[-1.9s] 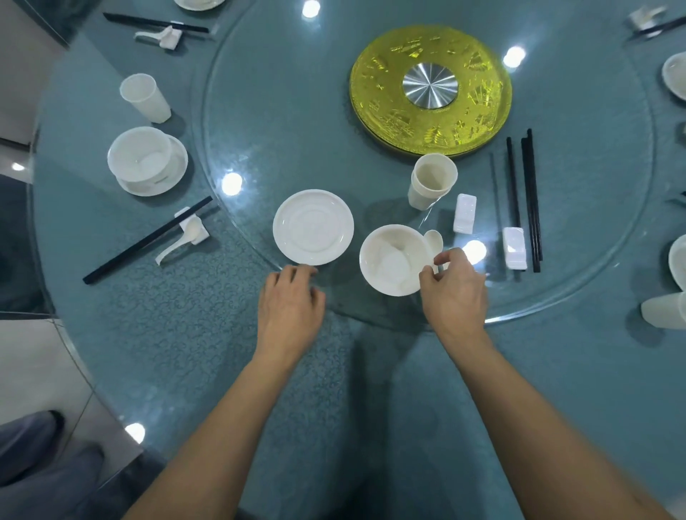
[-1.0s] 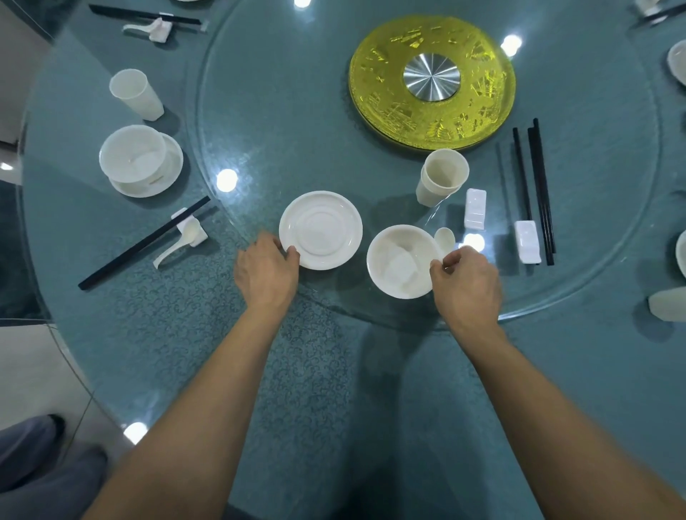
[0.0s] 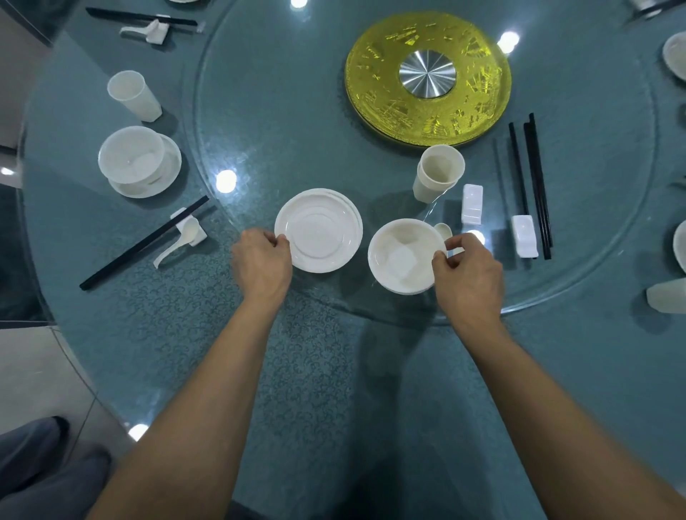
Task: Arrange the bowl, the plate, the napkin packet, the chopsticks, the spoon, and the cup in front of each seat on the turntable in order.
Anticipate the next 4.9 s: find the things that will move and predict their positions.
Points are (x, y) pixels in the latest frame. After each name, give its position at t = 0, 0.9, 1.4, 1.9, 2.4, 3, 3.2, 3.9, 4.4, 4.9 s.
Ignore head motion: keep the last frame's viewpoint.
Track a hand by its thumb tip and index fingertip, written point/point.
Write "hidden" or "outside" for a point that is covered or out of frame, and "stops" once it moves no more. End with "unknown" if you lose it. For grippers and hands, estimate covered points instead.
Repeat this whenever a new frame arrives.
small white plate: (317, 231) (313, 263) (318, 296) (305, 331) (295, 350) (291, 352) (289, 354) (288, 348) stops
white bowl: (406, 256) (367, 238) (322, 282) (305, 315) (294, 338) (287, 344) stops
left hand: (278, 235)/(279, 243) (275, 263)/(274, 270) (274, 291)/(281, 296) (255, 327)/(262, 330) (246, 343)/(253, 345) (241, 349)/(250, 348) (239, 351)/(248, 350) (261, 335)/(266, 333) (379, 305)/(383, 307) (460, 264)/(462, 268)
right hand: (441, 251)/(447, 247) (405, 234)/(407, 240) (359, 271)/(364, 272) (361, 300)/(355, 299) (339, 334)/(335, 334) (335, 342)/(329, 343) (335, 341)/(327, 345) (361, 333)/(353, 333) (455, 321)/(447, 321) (495, 266)/(488, 265)

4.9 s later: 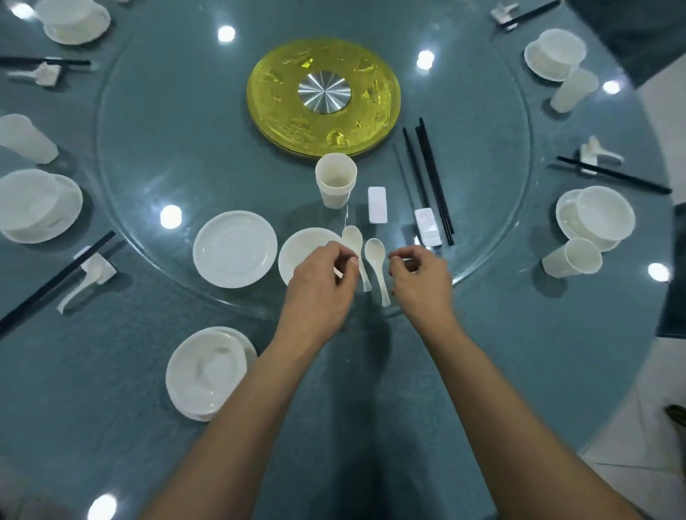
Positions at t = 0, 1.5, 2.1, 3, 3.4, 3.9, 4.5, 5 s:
white rectangular napkin packet: (377, 205) (374, 207) (384, 246) (339, 355) (319, 363) (313, 370) stops
left hand: (352, 259)/(357, 263) (349, 235)/(353, 239) (379, 277)/(377, 265) (315, 363)/(325, 351) (292, 370)/(293, 357) (287, 382)/(286, 361) (301, 373)/(302, 352) (381, 318)/(387, 304)
right hand: (394, 257)/(388, 257) (377, 211)/(383, 217) (386, 255)/(393, 263) (360, 342)/(358, 344) (341, 356)/(341, 360) (334, 365)/(335, 369) (347, 354)/(348, 358) (407, 298)/(408, 303)

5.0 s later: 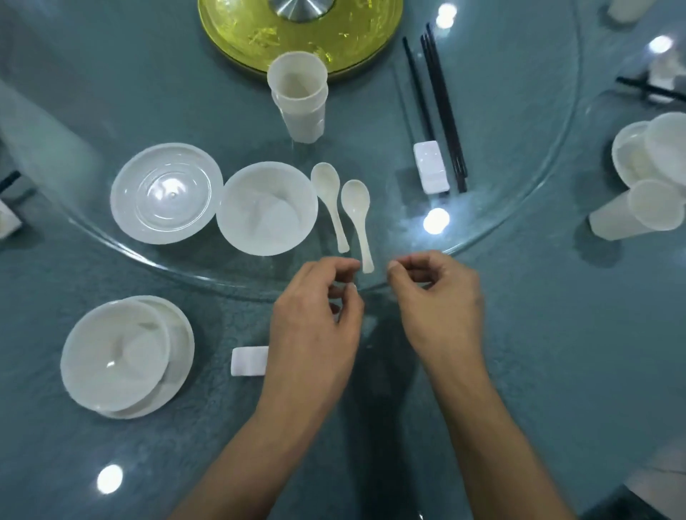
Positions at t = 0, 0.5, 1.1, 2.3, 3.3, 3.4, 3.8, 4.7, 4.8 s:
pair of black chopsticks: (443, 111) (443, 111) (440, 104) (411, 183) (390, 253) (393, 262) (399, 334) (349, 382) (349, 383)
left hand: (352, 287)/(361, 266) (419, 233)/(430, 217) (420, 209)/(431, 199) (417, 239)/(422, 229) (374, 317)/(384, 311) (367, 323)/(380, 316) (335, 349)/(349, 346) (272, 370)/(280, 350) (261, 377)/(270, 359)
right hand: (395, 261)/(395, 267) (460, 189)/(461, 191) (458, 150)/(465, 154) (423, 252)/(427, 259) (391, 324)/(395, 332) (399, 322)/(401, 320) (388, 344)/(375, 324) (336, 381)/(329, 377) (332, 381)/(325, 380)

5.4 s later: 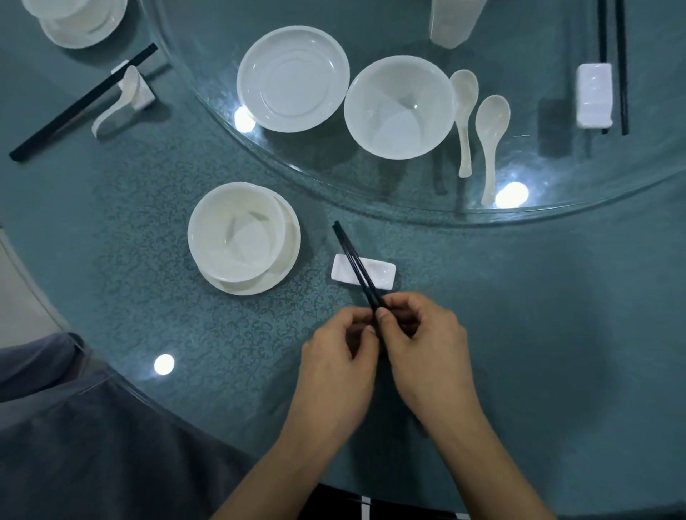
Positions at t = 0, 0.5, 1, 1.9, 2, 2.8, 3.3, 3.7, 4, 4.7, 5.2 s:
pair of black chopsticks: (381, 316) (351, 327) (339, 320) (336, 316) (335, 316) (343, 296) stops
white soup spoon: (490, 143) (490, 143) (490, 143) (490, 143) (490, 143) (490, 143) (490, 141) (498, 153) (499, 166) (450, 225) (394, 276)
left hand: (367, 329)/(381, 318) (337, 321)/(347, 307) (327, 312)/(342, 288) (326, 303)/(341, 284) (329, 299)/(345, 286) (448, 229)/(463, 209) (451, 219)/(468, 204) (455, 222)/(473, 214) (462, 234)/(479, 225) (440, 274)/(461, 260) (375, 323)/(397, 311)
right hand: (382, 311)/(381, 305) (350, 309)/(356, 303) (345, 313)/(342, 305) (350, 304)/(348, 297) (357, 296)/(355, 291) (499, 208)/(496, 204) (500, 169)/(504, 177) (504, 186)/(503, 197) (506, 202)/(506, 214) (459, 268)/(459, 278) (390, 322)/(395, 324)

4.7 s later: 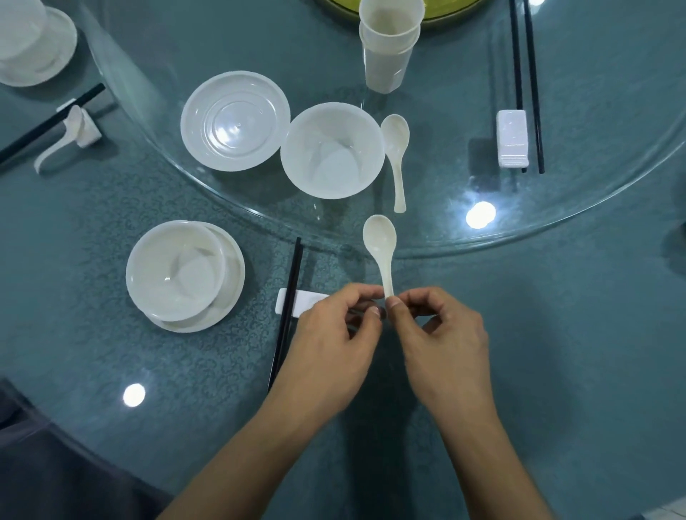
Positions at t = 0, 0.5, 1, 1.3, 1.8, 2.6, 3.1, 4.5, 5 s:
white soup spoon: (384, 258) (334, 308) (319, 327) stops
white cup: (390, 26) (390, 26) (390, 26) (390, 26) (390, 26) (390, 26) (390, 26) (396, 21) outside
left hand: (372, 308)/(390, 294) (313, 357)/(333, 345) (299, 364)/(315, 349) (294, 363)/(307, 343) (303, 340)/(318, 322) (351, 133)/(369, 116) (362, 69)/(356, 50) (392, 61)/(379, 8) (407, 45)/(386, 6)
right hand: (391, 301)/(391, 310) (329, 355)/(332, 357) (309, 369)/(317, 375) (314, 366)/(322, 371) (336, 336)/(343, 344) (383, 142)/(389, 147) (405, 56)/(414, 60) (370, 22)/outside outside

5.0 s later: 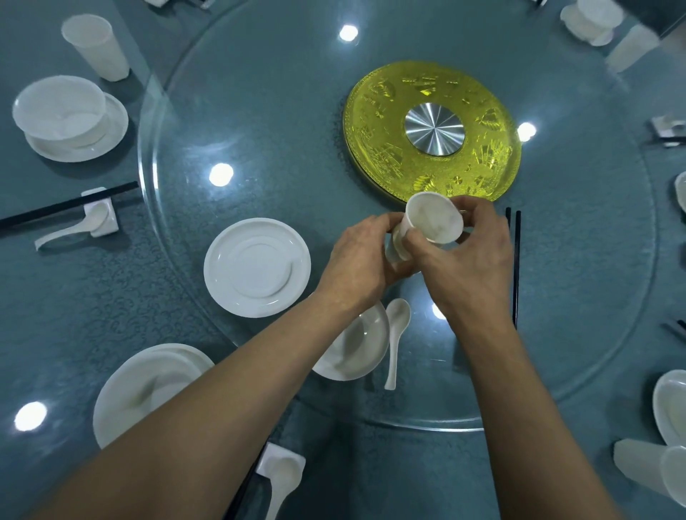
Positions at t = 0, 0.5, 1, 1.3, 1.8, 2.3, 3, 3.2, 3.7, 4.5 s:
white cup: (430, 223) (423, 216) (337, 218) (251, 228) (124, 258) (88, 308) (78, 321) (77, 321) (79, 332) (79, 332)
left hand: (421, 261)/(411, 221) (422, 248)/(408, 193) (347, 241)/(322, 196) (273, 250)/(243, 206) (149, 282)/(105, 234) (81, 345)/(81, 293) (82, 353)/(74, 295) (82, 351)/(66, 292) (95, 333)/(105, 274) (246, 405)/(269, 366)
right hand: (406, 229)/(449, 202) (399, 227)/(443, 190) (329, 218)/(373, 187) (279, 214)/(284, 207) (172, 249)/(157, 234) (137, 302)/(122, 288) (121, 318)/(118, 296) (121, 318)/(122, 289) (185, 340)/(188, 305) (286, 423)/(296, 378)

